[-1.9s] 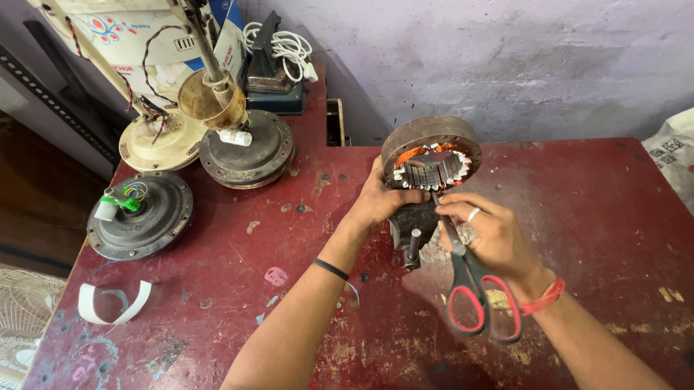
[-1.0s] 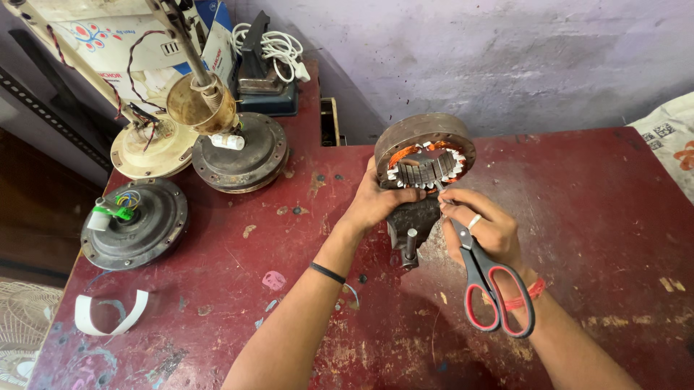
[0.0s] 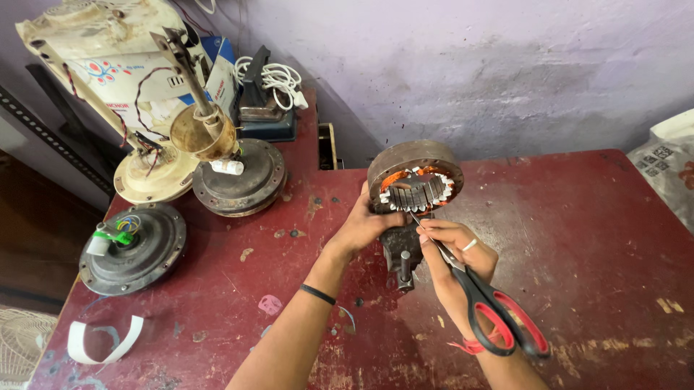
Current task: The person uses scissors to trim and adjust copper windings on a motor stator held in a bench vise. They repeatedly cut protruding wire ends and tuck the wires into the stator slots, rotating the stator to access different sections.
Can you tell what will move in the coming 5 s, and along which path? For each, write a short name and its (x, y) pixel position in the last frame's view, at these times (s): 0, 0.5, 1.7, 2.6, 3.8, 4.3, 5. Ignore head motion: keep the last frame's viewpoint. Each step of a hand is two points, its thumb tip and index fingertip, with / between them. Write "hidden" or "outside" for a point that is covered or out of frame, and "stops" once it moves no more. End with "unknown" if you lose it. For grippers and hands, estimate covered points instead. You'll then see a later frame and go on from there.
red and black scissors: (464, 277) (479, 247) (447, 267) (490, 218) (468, 262) (460, 230) (472, 283)
right hand: (423, 237)/(425, 232) (425, 224)/(424, 215) (411, 224)/(417, 225) (440, 211)/(442, 211) (423, 235)/(425, 231) (426, 224)/(426, 218) (434, 242)/(438, 242)

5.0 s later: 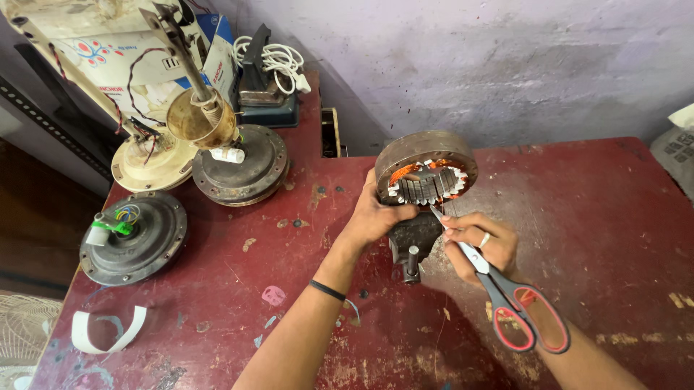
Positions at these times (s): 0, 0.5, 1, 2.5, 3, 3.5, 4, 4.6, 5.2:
red and black scissors: (488, 277) (532, 266) (495, 279) stops
thin copper wire strand: hidden hidden hidden hidden (441, 207) (449, 274) (448, 282) (456, 298) (471, 201)
left hand: (417, 209)/(410, 176) (415, 208)/(411, 174) (416, 209)/(412, 178) (416, 210)/(413, 178) (418, 209)/(414, 180) (419, 211)/(415, 183) (414, 205)/(387, 170) (450, 247)/(450, 231) (430, 220)/(420, 213)
right hand: (446, 233)/(450, 233) (517, 279)/(514, 282) (491, 306)/(504, 308) (439, 202)/(449, 164) (444, 214)/(447, 204) (466, 316)/(460, 313) (457, 360)/(453, 358) (460, 359)/(462, 359) (477, 208)/(479, 215)

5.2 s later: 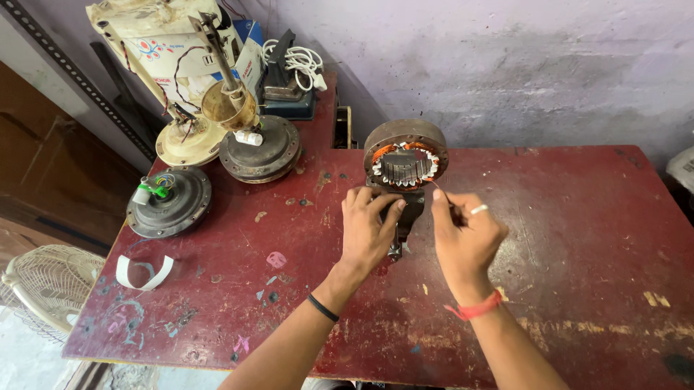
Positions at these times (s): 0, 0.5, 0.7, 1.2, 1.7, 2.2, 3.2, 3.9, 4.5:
thin copper wire strand: (435, 186) (432, 172) (431, 172) (427, 169) (393, 190) hidden hidden hidden hidden
left hand: (403, 203)/(396, 197) (342, 131)/(377, 146) (368, 118)/(402, 147) (390, 120)/(410, 148) (381, 120)/(401, 137) (365, 146)/(392, 151) (397, 193)/(398, 161) (400, 196)/(396, 162) (400, 195)/(400, 165)
right hand: (438, 193)/(441, 199) (427, 177)/(432, 187) (426, 176)/(430, 187) (425, 174)/(428, 181) (400, 197)/(406, 189) (399, 200)/(403, 191) (412, 209)/(414, 201) (417, 193)/(418, 198) (416, 192)/(416, 203)

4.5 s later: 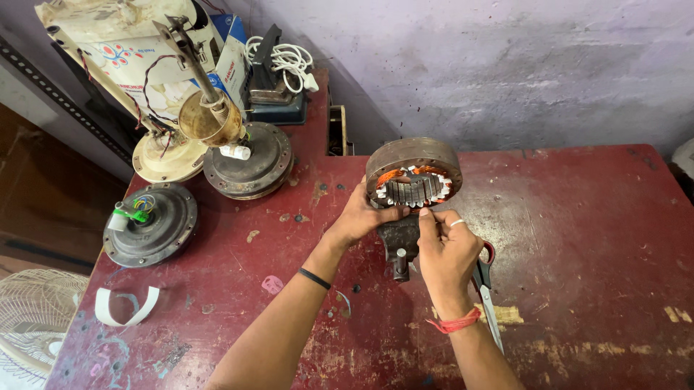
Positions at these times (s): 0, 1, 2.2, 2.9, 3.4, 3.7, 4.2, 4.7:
right hand: (424, 212)/(424, 223) (426, 222)/(427, 235) (421, 213)/(458, 170) (420, 210)/(437, 165) (423, 210)/(440, 158) (423, 210)/(433, 159) (423, 213)/(431, 167) (424, 220)/(435, 173)

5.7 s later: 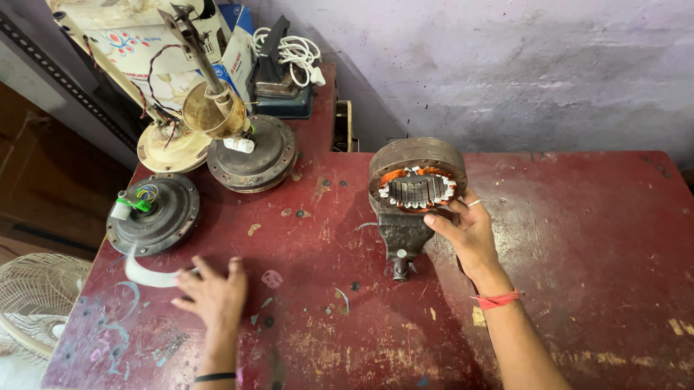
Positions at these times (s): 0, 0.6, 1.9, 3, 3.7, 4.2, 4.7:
curled white paper strip: (147, 276) (306, 209) (313, 215) stops
thin copper wire strand: hidden hidden hidden (428, 212) (436, 279) (433, 288) (430, 310)
left hand: (236, 259)/(190, 255) (356, 229)/(337, 184) (401, 211)/(398, 166) (403, 210)/(402, 174) (405, 214)/(406, 182) (405, 211)/(386, 169) (423, 280)/(443, 256)
right hand: (428, 220)/(441, 183) (418, 211)/(435, 181) (422, 209)/(424, 168) (427, 219)/(433, 211) (443, 350)/(439, 351) outside (423, 381)/(430, 382)

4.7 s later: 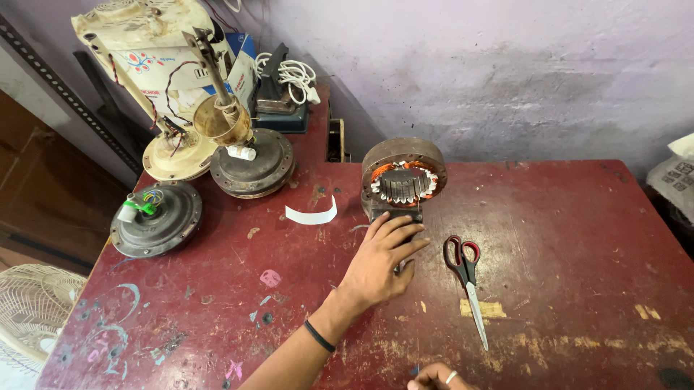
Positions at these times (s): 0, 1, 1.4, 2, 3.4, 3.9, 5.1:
thin copper wire strand: (418, 309) (417, 197) (390, 215) (411, 182) hidden hidden hidden
left hand: (409, 265)/(426, 242) (401, 220)/(388, 203) (397, 217)/(386, 201) (339, 165)/(350, 163) (359, 195)/(383, 174) (392, 205)/(385, 172) (389, 212)/(385, 168)
right hand: (411, 377)/(418, 379) (424, 204)/(428, 193) (396, 215)/(398, 205) (409, 187)/(413, 185) (390, 218)/(397, 204) (392, 225)/(400, 207) (397, 206)/(413, 170)

